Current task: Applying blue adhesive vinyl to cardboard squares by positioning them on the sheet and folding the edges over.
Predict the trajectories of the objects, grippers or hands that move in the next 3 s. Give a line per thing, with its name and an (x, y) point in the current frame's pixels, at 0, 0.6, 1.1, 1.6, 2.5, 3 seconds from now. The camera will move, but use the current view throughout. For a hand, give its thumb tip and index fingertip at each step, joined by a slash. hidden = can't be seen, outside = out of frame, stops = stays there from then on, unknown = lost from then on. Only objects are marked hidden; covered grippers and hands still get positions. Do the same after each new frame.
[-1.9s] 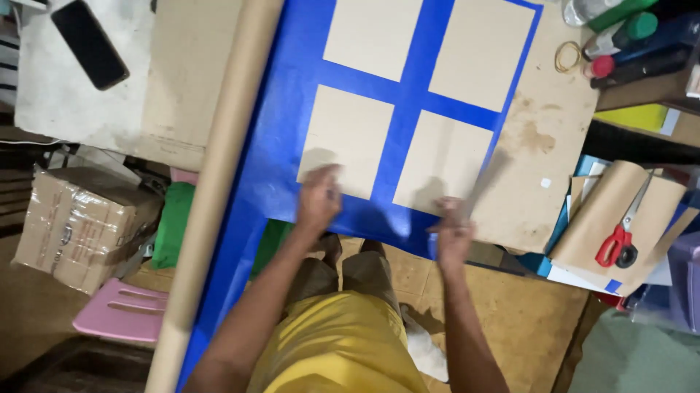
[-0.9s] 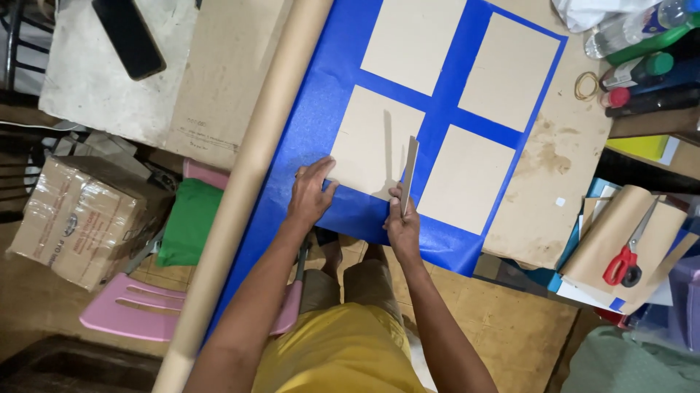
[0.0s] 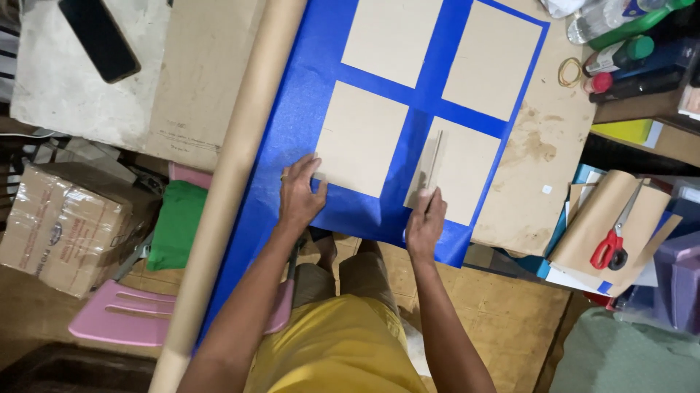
narrow cardboard strip: (433, 166) (420, 171) (390, 177) stops
narrow cardboard strip: (436, 166) (426, 170) (442, 122) (443, 24) (447, 32) (451, 30)
left hand: (327, 182)/(322, 161) (415, 193)/(417, 191) (386, 176)/(386, 173) (402, 102)/(404, 87) (432, 93)/(435, 65) (434, 98)/(437, 66)
right hand: (421, 192)/(430, 185) (406, 204)/(417, 188) (440, 158)/(440, 156) (479, 98)/(488, 90) (512, 123)/(519, 117) (519, 123)/(525, 116)

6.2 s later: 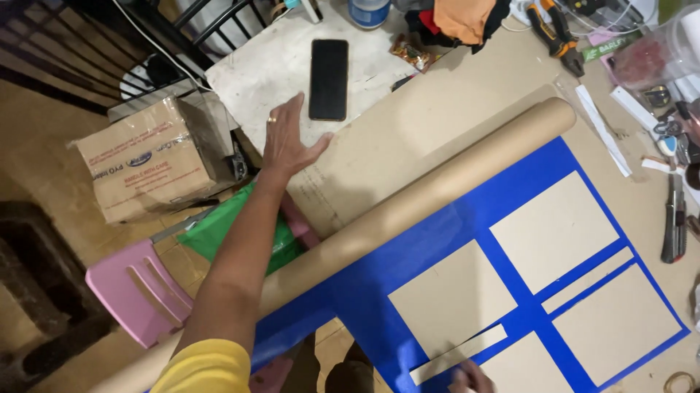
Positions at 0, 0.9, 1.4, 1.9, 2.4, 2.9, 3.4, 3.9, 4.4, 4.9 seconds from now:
left hand: (331, 129)/(301, 89) (344, 131)/(339, 107) (490, 238)/(504, 218) (492, 234)/(503, 220) (496, 236)/(506, 221) (493, 240)/(504, 221) (492, 239)/(503, 221) (490, 238)/(501, 221) (491, 238)/(504, 220) (494, 238)/(510, 221)

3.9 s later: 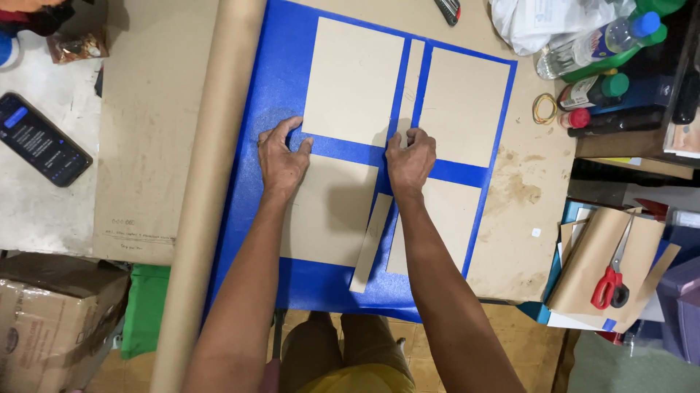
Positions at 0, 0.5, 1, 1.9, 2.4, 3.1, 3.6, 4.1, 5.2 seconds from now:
narrow cardboard strip: (410, 92) (412, 92) (411, 93) (412, 91) (411, 92) (412, 92) (413, 92) (412, 91) (403, 118)
left hand: (309, 143)/(302, 121) (309, 142)/(302, 119) (311, 140)/(306, 115) (312, 144)/(305, 118) (312, 144)/(305, 118) (312, 144)/(305, 118) (313, 144)/(305, 117) (312, 144)/(305, 116) (299, 185)/(294, 162)
right hand: (399, 136)/(408, 134) (397, 137)/(405, 135) (382, 148)/(383, 144) (406, 150)/(409, 147) (399, 134)/(406, 135) (401, 135)/(407, 135) (400, 135)/(408, 136) (391, 144)/(392, 141) (449, 214)/(450, 210)

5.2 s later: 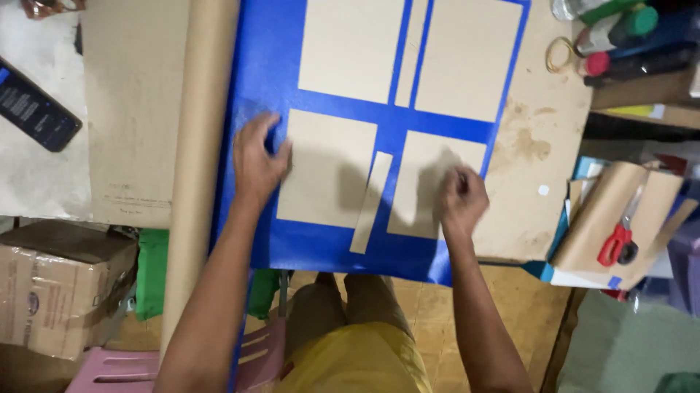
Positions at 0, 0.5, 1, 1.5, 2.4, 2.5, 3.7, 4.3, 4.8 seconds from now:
cardboard rectangle: (432, 186) (441, 200) (450, 207) (451, 207) (441, 195) (441, 193) (441, 189) stops
narrow cardboard strip: (371, 203) (373, 194) (373, 190) (370, 190) (380, 197) (381, 194) (386, 177) stops
left hand: (293, 146)/(286, 121) (396, 244)/(403, 230) (403, 237)/(401, 224) (402, 236)/(400, 225) (368, 255)/(377, 231) (372, 252)/(379, 227) (381, 236)/(382, 206) (396, 240)/(395, 222) (402, 236)/(394, 226)
right hand: (450, 173)/(451, 169) (462, 240)/(467, 235) (465, 247)/(468, 241) (468, 247)/(470, 242) (467, 246)/(473, 235) (465, 246)/(473, 235) (466, 245)/(474, 235) (472, 242)/(480, 231) (472, 239)/(476, 228)

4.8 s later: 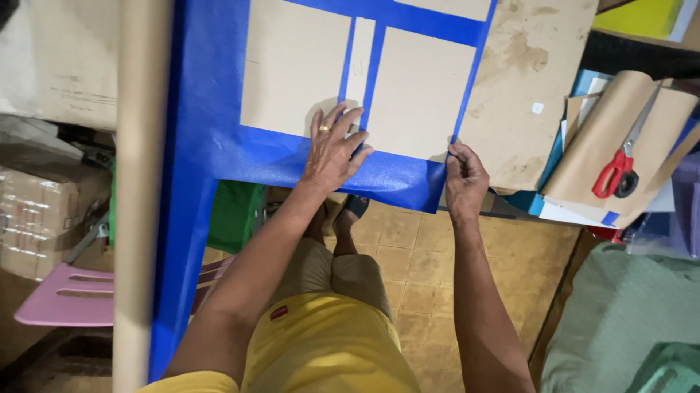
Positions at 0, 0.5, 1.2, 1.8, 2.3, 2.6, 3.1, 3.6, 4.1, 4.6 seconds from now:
left hand: (372, 146)/(365, 135) (350, 147)/(348, 118) (344, 145)/(344, 124) (342, 145)/(344, 124) (312, 139)/(297, 96) (271, 144)/(243, 97) (266, 132)/(245, 97) stops
right hand: (451, 156)/(456, 143) (452, 159)/(458, 147) (452, 159)/(458, 146) (451, 159)/(458, 146) (459, 160)/(468, 150) (353, 178)/(355, 158) (293, 167)/(304, 139) (295, 167)/(306, 140) (345, 122)/(350, 122) (342, 115)/(357, 115)

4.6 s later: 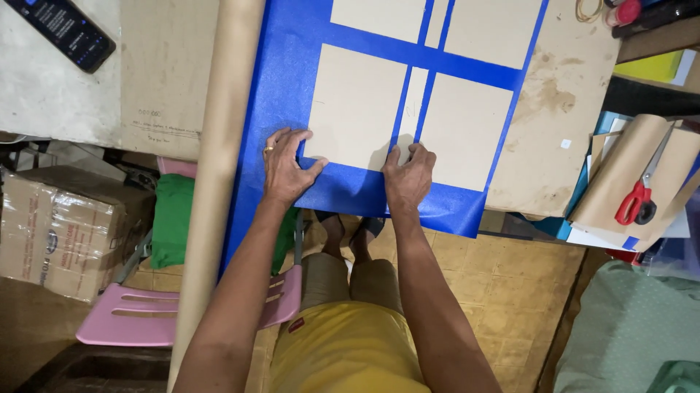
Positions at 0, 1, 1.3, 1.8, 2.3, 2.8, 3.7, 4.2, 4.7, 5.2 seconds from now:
blue vinyl sheet with brown-backed roll: (295, 98) (295, 98) (295, 98) (295, 98) (295, 98) (297, 107) (305, 85) (311, 75) (314, 55) (313, 70)
cardboard rectangle: (355, 108) (355, 108) (354, 108) (348, 109) (355, 93) stops
left hand: (325, 164)/(311, 137) (324, 164)/(310, 136) (324, 165)/(310, 137) (323, 165)/(310, 136) (303, 158)/(301, 139) (233, 183)/(201, 153) (236, 158)/(202, 133) (233, 145)/(207, 127) (231, 122)/(211, 112) (222, 125)/(208, 119)
right hand: (396, 150)/(409, 150) (402, 157)/(407, 156) (384, 167)/(385, 163) (386, 166)/(386, 161) (403, 176)/(403, 171) (506, 179)/(509, 172) (510, 148)/(513, 139) (515, 142)/(517, 135) (523, 123)/(523, 117) (527, 126)/(527, 121)

